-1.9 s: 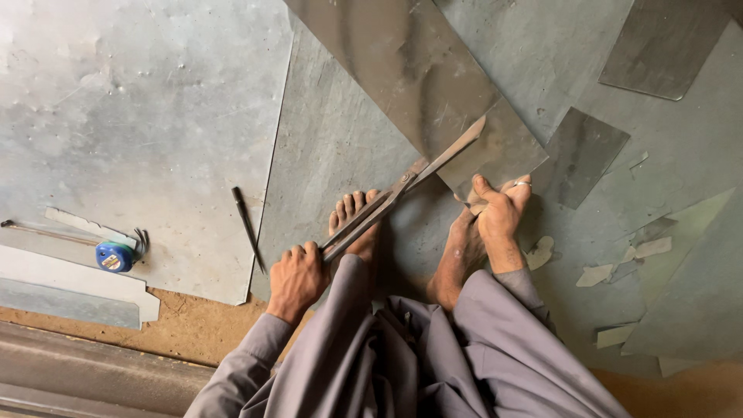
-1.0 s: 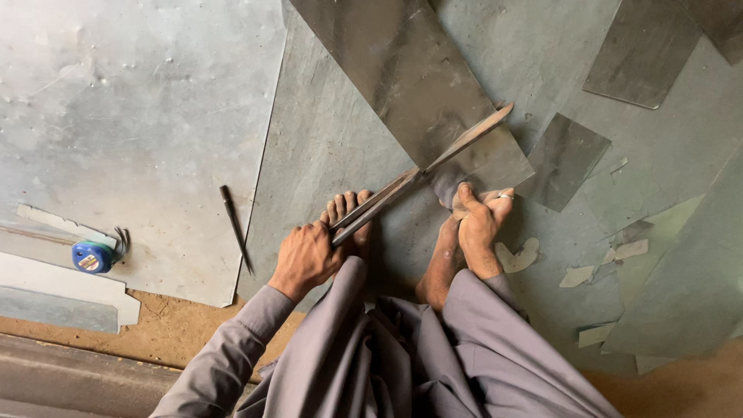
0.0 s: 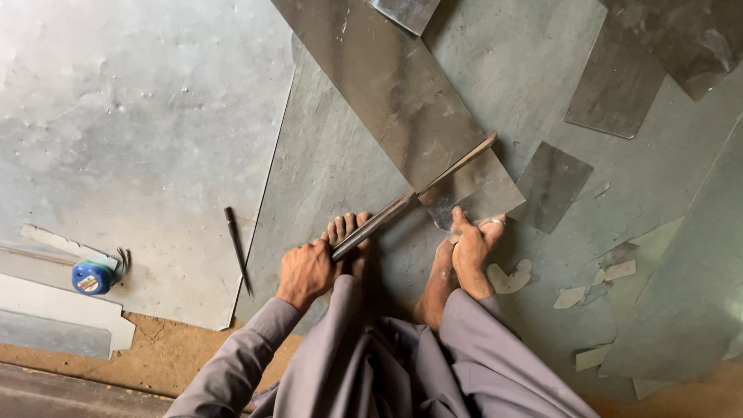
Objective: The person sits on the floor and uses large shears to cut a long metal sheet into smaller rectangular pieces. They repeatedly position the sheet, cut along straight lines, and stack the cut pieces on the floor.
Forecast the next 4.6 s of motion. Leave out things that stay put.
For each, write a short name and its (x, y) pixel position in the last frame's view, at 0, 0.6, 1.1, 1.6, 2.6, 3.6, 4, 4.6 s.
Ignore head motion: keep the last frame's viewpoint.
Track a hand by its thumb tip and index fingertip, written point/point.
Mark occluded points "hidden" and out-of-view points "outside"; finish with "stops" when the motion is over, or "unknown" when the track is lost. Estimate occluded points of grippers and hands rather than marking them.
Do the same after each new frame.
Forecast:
large metal shears: (414, 195) (413, 197) (450, 159) stops
long metal sheet strip: (383, 87) outside outside outside (349, 29) (361, 121) (358, 121) (353, 122)
small square metal piece: hidden (460, 226) (438, 230) (378, 201) (395, 180) (436, 194) stops
left hand: (343, 254)/(319, 258) (361, 245)/(327, 248) (395, 225)/(374, 231) (355, 215)/(346, 222) (367, 189)/(366, 182) (422, 238)/(441, 184) stops
right hand: (458, 211)/(484, 212) (457, 249)/(474, 235) (470, 237)/(471, 232) (481, 182)/(513, 165) (439, 189)/(454, 170) (451, 223)/(472, 184) (449, 223)/(468, 184) (445, 221)/(465, 183)

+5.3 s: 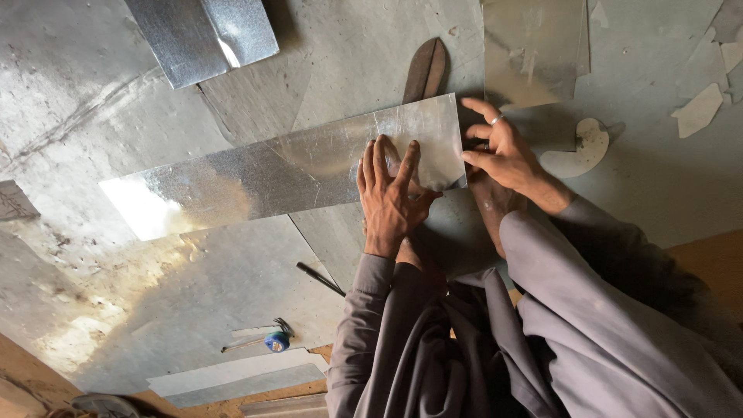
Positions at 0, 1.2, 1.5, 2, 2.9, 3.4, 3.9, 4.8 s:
large metal shears: (419, 95) (393, 225) (395, 214) (387, 200) (373, 201) (382, 194) (354, 206) (357, 205)
long metal sheet strip: (284, 171) (301, 92) (315, 95) (327, 105) (331, 104) (328, 97) (321, 93) (304, 90)
small square metal piece: (421, 144) (497, 68) (487, 80) (480, 94) (480, 85) (485, 87) (493, 89) (496, 93)
left hand: (441, 195)/(415, 142) (380, 321)/(376, 308) (389, 307)/(386, 283) (384, 296)/(383, 272) (391, 277)/(375, 276) (391, 264)/(377, 270) (386, 254)/(376, 264) (395, 236)/(383, 246)
right hand: (466, 157)/(466, 105) (499, 95)/(535, 78) (484, 109)/(514, 81) (480, 124)/(503, 110) (483, 116)/(514, 102) (487, 111)/(516, 101) (493, 114)/(526, 96) (498, 118)/(533, 106)

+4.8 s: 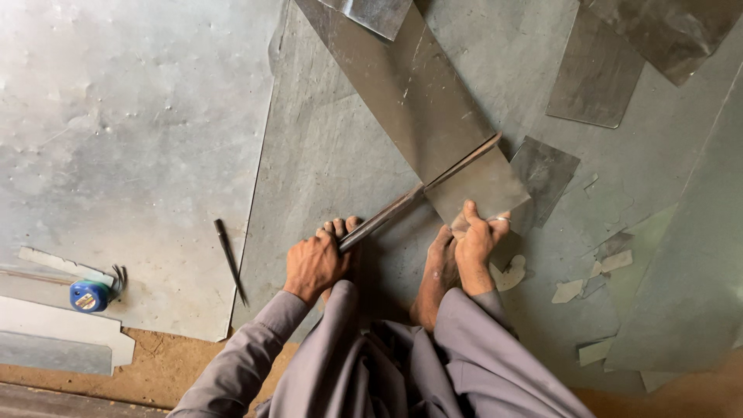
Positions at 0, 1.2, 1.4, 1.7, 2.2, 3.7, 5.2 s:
large metal shears: (420, 188) (528, 155) (528, 155) (528, 155) (528, 155) (528, 155) (453, 176)
long metal sheet strip: (401, 81) (341, 48) (350, 41) (343, 37) (343, 59) (381, 109) (392, 97)
small square metal piece: (478, 189) (266, 144) (269, 150) (249, 154) (257, 150) (455, 175) (486, 169)
left hand: (350, 244)/(325, 248) (251, 159)/(239, 184) (254, 163)/(247, 185) (236, 170)/(237, 183) (234, 167)/(239, 179) (443, 221)/(468, 174) (299, 289)/(313, 268)
right hand: (471, 205)/(492, 212) (398, 156)/(442, 129) (394, 162)/(450, 116) (399, 151)/(451, 115) (443, 156)/(452, 128) (470, 207)/(493, 170) (481, 186)/(510, 185)

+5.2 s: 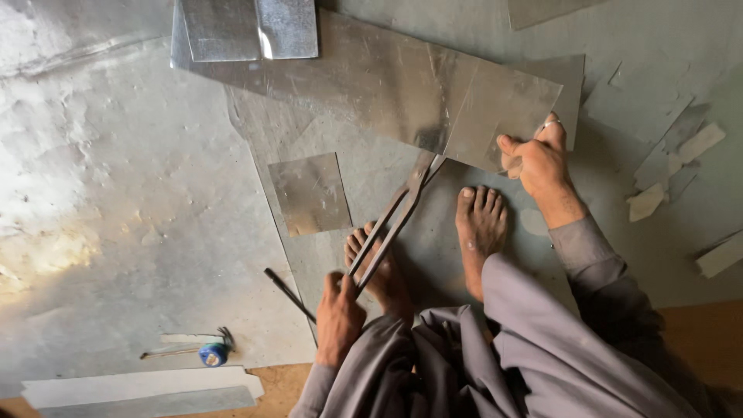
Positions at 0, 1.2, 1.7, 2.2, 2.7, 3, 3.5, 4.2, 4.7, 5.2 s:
large metal shears: (419, 176) (402, 186) (405, 184) (417, 174) (435, 156) (442, 154) (450, 150) (461, 147) (448, 140) (432, 134)
long metal sheet strip: (371, 87) (380, 82) (384, 73) (389, 65) (400, 54) (389, 57) (388, 61) (384, 54) (335, 56) (335, 56)
small square metal piece: (503, 120) (495, 129) (496, 125) (498, 120) (513, 123) (509, 126) (511, 131) (512, 131) (498, 155) (335, 182)
left hand: (348, 302)/(353, 279) (346, 309)/(353, 284) (362, 289)/(340, 283) (360, 272)/(341, 279) (373, 261)/(349, 262) (373, 258)/(355, 258) (374, 251)/(356, 256) (378, 248)/(360, 252) (380, 249)/(347, 248) (316, 198)/(306, 195)
right hand: (503, 141)/(538, 127) (493, 156)/(522, 149) (494, 151)/(522, 149) (501, 144)/(529, 145) (509, 144)/(535, 148) (507, 149)/(531, 147) (505, 151)/(531, 152) (504, 152)/(531, 151) (493, 183)/(520, 178) (399, 163)/(411, 137)

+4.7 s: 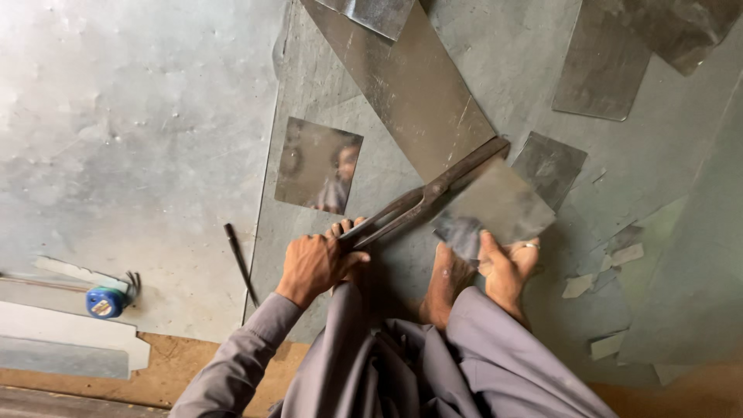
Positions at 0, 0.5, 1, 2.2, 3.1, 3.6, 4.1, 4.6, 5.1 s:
large metal shears: (434, 189) (420, 180) (420, 180) (420, 180) (420, 180) (420, 180) (370, 209) (347, 230) (386, 213)
long metal sheet strip: (401, 84) (401, 84) (377, 63) (394, 146) (393, 142) (388, 141) (406, 151) (460, 132) (438, 126)
small square metal piece: (493, 212) (356, 179) (281, 153) (447, 200) (446, 197) (444, 197) (464, 206) (502, 189) (481, 195)
small square metal piece: hidden (347, 178) (313, 167) stops
left hand: (368, 258)/(330, 247) (334, 186)/(323, 180) (269, 166)/(260, 168) (433, 242)/(459, 190) (433, 243)/(457, 196) (435, 239)/(458, 194) (367, 248)/(384, 215) (270, 308)/(272, 296) (303, 294)/(314, 275)
right hand: (482, 234)/(503, 237) (421, 186)/(434, 170) (425, 158)/(475, 128) (462, 236)/(490, 204) (461, 233)/(487, 197) (441, 219)/(453, 205) (460, 225)/(484, 212) (490, 210)/(514, 207) (471, 222)/(490, 220)

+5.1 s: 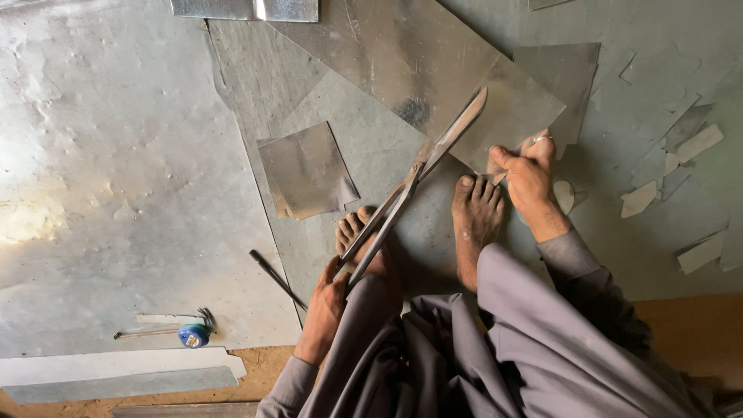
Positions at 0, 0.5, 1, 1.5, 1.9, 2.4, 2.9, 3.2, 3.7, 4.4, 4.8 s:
large metal shears: (414, 172) (413, 174) (413, 170) (411, 169) (413, 160) (423, 166) (425, 161) (429, 163) (402, 180) (416, 160) (416, 160)
long metal sheet strip: (424, 64) (418, 71) (416, 68) (409, 64) (400, 61) (399, 61) (400, 52) (394, 53) (355, 42) (336, 34) (348, 48)
small square metal piece: (504, 118) (499, 123) (503, 121) (497, 119) (499, 128) (500, 137) (502, 135) (503, 139) (447, 188) (266, 180) (193, 210)
left hand: (347, 292)/(352, 270) (341, 306)/(353, 284) (350, 282)/(336, 265) (346, 267)/(329, 269) (335, 249)/(317, 258) (362, 259)/(343, 258) (357, 243)/(339, 247) (363, 242)/(340, 249) (361, 229)/(336, 228) (254, 194)/(245, 207) (188, 226)/(198, 238)
right hand: (501, 154)/(524, 143) (495, 155)/(518, 148) (497, 152)/(521, 147) (491, 150)/(520, 149) (496, 159)/(521, 154) (491, 166)/(512, 164) (493, 164)/(515, 158) (494, 169)/(516, 162) (444, 205)/(471, 206) (416, 129)/(473, 52) (436, 95)/(469, 56)

